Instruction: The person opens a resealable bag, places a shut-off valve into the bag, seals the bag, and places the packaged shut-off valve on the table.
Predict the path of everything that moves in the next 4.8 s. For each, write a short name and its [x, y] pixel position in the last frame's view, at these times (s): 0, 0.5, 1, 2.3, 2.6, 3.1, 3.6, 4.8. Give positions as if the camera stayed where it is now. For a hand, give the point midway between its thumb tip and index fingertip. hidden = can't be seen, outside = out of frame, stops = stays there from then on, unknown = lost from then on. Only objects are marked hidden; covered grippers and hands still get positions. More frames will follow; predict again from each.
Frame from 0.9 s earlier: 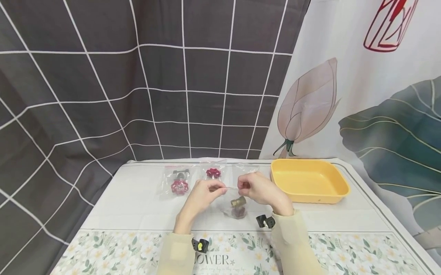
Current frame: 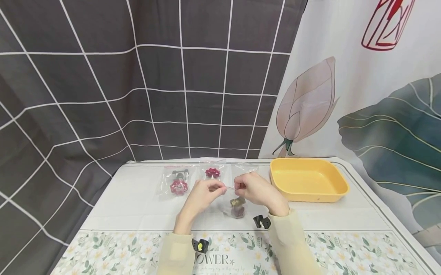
right hand: [240, 194] [240, 193] [243, 194] [246, 195] [250, 194] [251, 194] [247, 194] [253, 196]

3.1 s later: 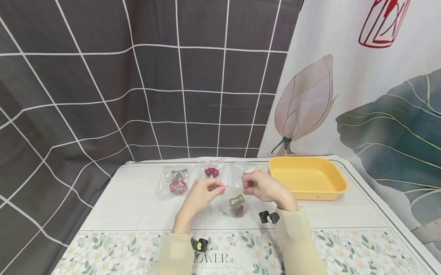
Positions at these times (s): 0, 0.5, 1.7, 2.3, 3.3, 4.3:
clear resealable bag with a red-handled brass valve: [236, 203] [236, 203] [237, 203] [237, 203] [236, 203] [206, 199]
left hand: [228, 189] [228, 189] [227, 189] [227, 189] [235, 204] [205, 189]
right hand: [250, 193] [246, 193] [252, 194] [252, 195] [242, 200] [211, 191]

